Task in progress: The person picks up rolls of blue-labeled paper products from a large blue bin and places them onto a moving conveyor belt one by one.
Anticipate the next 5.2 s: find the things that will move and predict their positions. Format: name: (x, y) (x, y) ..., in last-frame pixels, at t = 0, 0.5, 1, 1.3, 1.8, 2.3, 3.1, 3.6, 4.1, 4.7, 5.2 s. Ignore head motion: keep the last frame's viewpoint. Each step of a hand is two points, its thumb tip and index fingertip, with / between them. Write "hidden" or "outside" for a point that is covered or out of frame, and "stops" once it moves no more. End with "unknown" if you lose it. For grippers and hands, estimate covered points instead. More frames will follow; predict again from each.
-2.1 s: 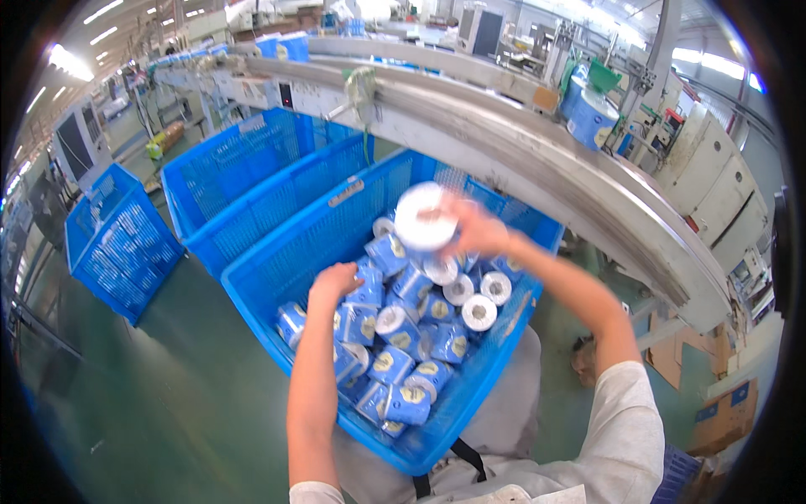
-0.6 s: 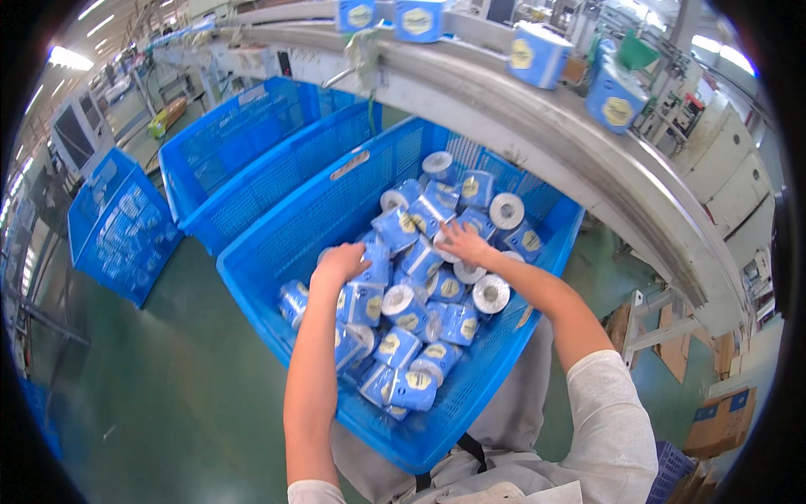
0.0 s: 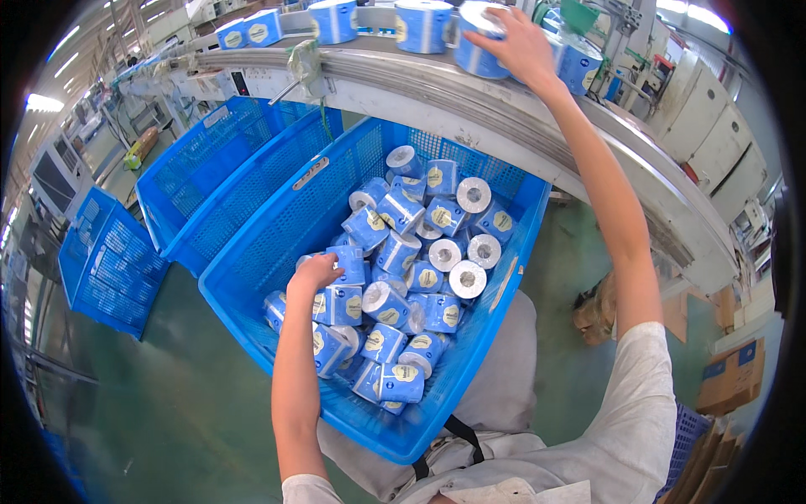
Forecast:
blue-wrapped paper roll: (482, 40) (395, 35) hidden hidden hidden hidden hidden hidden hidden hidden hidden
blue-wrapped paper roll: (385, 304) (385, 304) (385, 301) (390, 299) (487, 55) (383, 25) (280, 20) (280, 20) hidden hidden hidden
blue-wrapped paper roll: (346, 265) (346, 265) (346, 265) (346, 265) (346, 265) (346, 265) (348, 252) (513, 64) hidden hidden hidden
blue-wrapped paper roll: (467, 280) (467, 280) (467, 280) (467, 280) (467, 280) (467, 280) (467, 280) (467, 280) (467, 280) (404, 241) (492, 60)
left hand: (340, 272)/(333, 262) (334, 272)/(328, 263) (344, 262)/(337, 253) (350, 256)/(343, 249) (340, 264)/(333, 256) (330, 261)/(326, 257) (332, 258)/(325, 251) (333, 262)/(326, 254) (325, 264)/(321, 259) (333, 261)/(328, 252) (341, 257)/(337, 247)
right hand: (471, 42)/(490, 15) (394, 197)/(377, 180) (409, 302)/(385, 275) (392, 318)/(377, 286) (477, 74)/(497, 30) (384, 242)/(370, 222) (368, 277)/(332, 249) (541, 95)/(506, 57) (426, 210)/(408, 193) (425, 255)/(412, 208) (487, 24)/(494, 1)

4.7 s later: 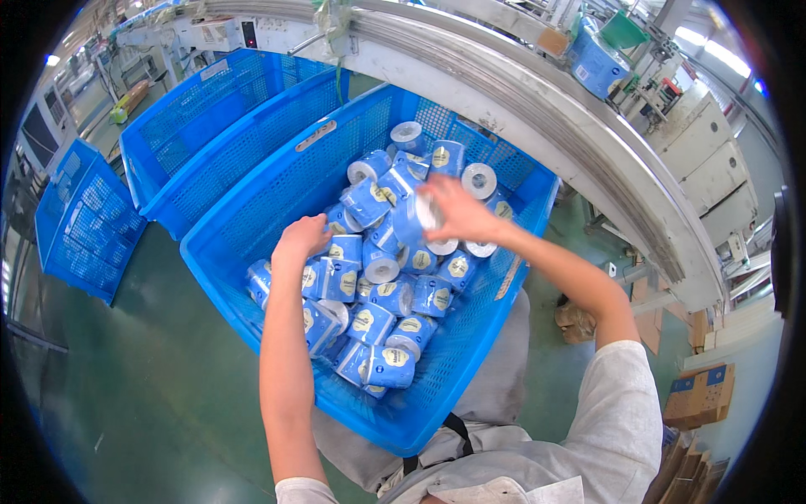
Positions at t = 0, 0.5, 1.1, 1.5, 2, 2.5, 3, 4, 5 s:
blue-wrapped paper roll: (417, 219) (538, 54) hidden hidden hidden hidden hidden hidden hidden
blue-wrapped paper roll: (401, 183) (401, 183) (399, 169) (551, 25) hidden hidden hidden hidden hidden
blue-wrapped paper roll: (365, 202) (365, 202) (365, 202) (365, 202) (372, 199) (544, 24) hidden hidden hidden
blue-wrapped paper roll: hidden hidden hidden hidden hidden hidden hidden (358, 252) (550, 47)
left hand: (332, 231)/(326, 221) (342, 228)/(337, 217) (333, 230)/(329, 228) (350, 228)/(344, 220) (344, 227)/(337, 221) (346, 224)/(345, 215) (348, 225)/(347, 220) (343, 226)/(340, 215) (336, 218)/(334, 210)
right hand: (435, 236)/(428, 185) (540, 18)/outside (398, 193)/(410, 140) (532, 31)/(574, 15) (368, 215)/(371, 172) (540, 27)/(580, 9) (390, 226)/(408, 193) (332, 273)/(357, 254) (557, 32)/(591, 19)

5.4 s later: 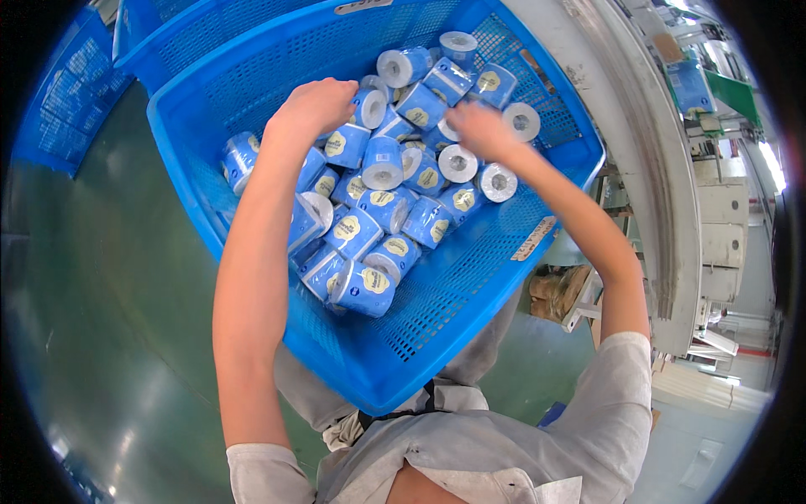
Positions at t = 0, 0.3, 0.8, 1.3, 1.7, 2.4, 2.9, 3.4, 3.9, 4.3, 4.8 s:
blue-wrapped paper roll: (458, 163) (464, 164) (659, 41) outside hidden hidden hidden hidden hidden hidden hidden
blue-wrapped paper roll: (485, 127) (485, 127) (485, 127) (485, 127) (468, 136) hidden hidden hidden hidden hidden hidden
blue-wrapped paper roll: (520, 122) (520, 122) (520, 122) (520, 122) (520, 122) (520, 122) (505, 89) (659, 48) hidden hidden hidden
blue-wrapped paper roll: (497, 181) (497, 181) (497, 181) (497, 181) (497, 181) (497, 181) (497, 181) (497, 181) (488, 186) (537, 32) hidden
left hand: (348, 106)/(348, 94) (352, 105)/(359, 100) (343, 109)/(344, 101) (338, 108)/(339, 95) (352, 115)/(351, 105) (340, 114)/(342, 104) (335, 118)/(341, 107) (339, 115)/(346, 102) (340, 113)/(349, 102) (329, 119)/(343, 107) (334, 118)/(347, 103)
right hand: (467, 135)/(454, 114) (473, 180)/(447, 156) (668, 13)/(670, 12) (551, 49)/(565, 29) (465, 152)/(463, 120) (534, 67)/(544, 47) (512, 120)/(518, 72) (661, 14)/(679, 5) (493, 213)/(469, 181) (547, 74)/(553, 23) outside

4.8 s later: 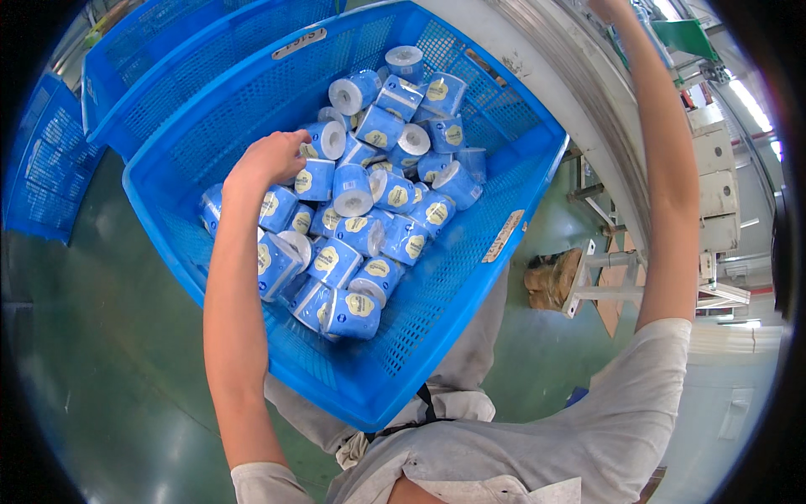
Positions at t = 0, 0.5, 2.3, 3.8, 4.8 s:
left hand: (277, 166)/(286, 148) (289, 165)/(295, 144) (285, 161)/(291, 144) (278, 158)/(288, 142) (315, 129)/(321, 124)

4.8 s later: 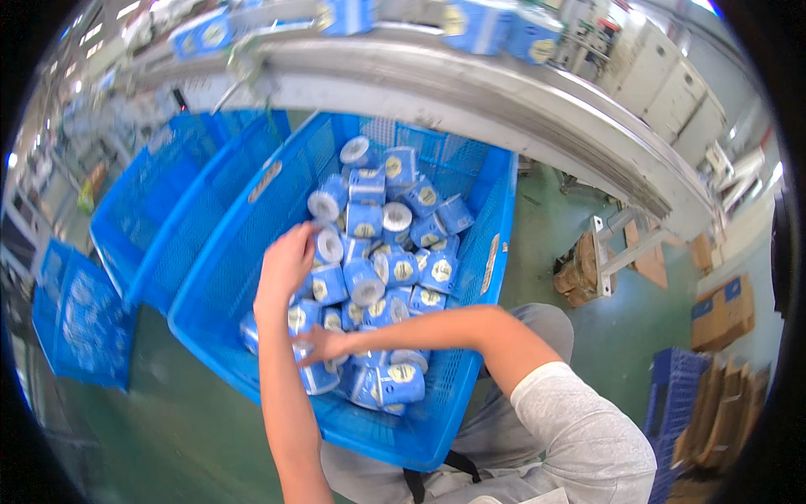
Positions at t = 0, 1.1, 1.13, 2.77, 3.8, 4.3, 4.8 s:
blue-wrapped paper roll: (315, 365) (472, 18) (458, 17) hidden hidden hidden hidden
blue-wrapped paper roll: hidden (288, 368) (288, 368) (288, 368) (330, 338) (283, 226) (354, 34)
left hand: (306, 244)/(310, 237) (260, 353)/(258, 366) (260, 352)/(258, 364) (252, 370)/(254, 368) (253, 358)/(256, 356) stops
right hand: (299, 376)/(286, 343) (452, 18)/outside (441, 14)/outside (258, 163)/(266, 97) (340, 355)/(313, 324) (302, 251)/(285, 219) (325, 115)/(322, 86)

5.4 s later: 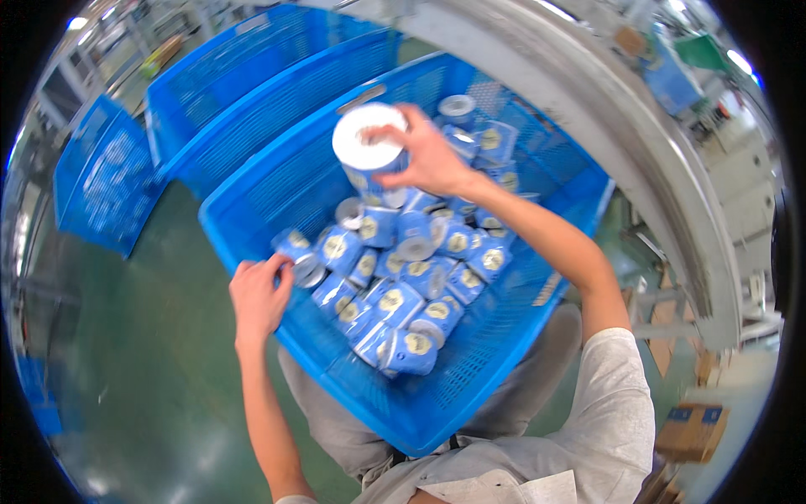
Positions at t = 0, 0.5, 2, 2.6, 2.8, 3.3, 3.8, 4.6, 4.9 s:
blue-wrapped paper roll: (373, 149) (560, 4) hidden hidden hidden hidden hidden hidden hidden
blue-wrapped paper roll: (378, 227) (378, 227) (378, 227) (431, 126) (646, 49) (617, 41) hidden hidden hidden
right hand: (384, 174)/(374, 128) (479, 51)/(489, 23) (395, 222)/(389, 181) (451, 165)/(428, 113) (631, 82)/(643, 38) (475, 102)/(465, 77) (404, 249)/(425, 204) unknown

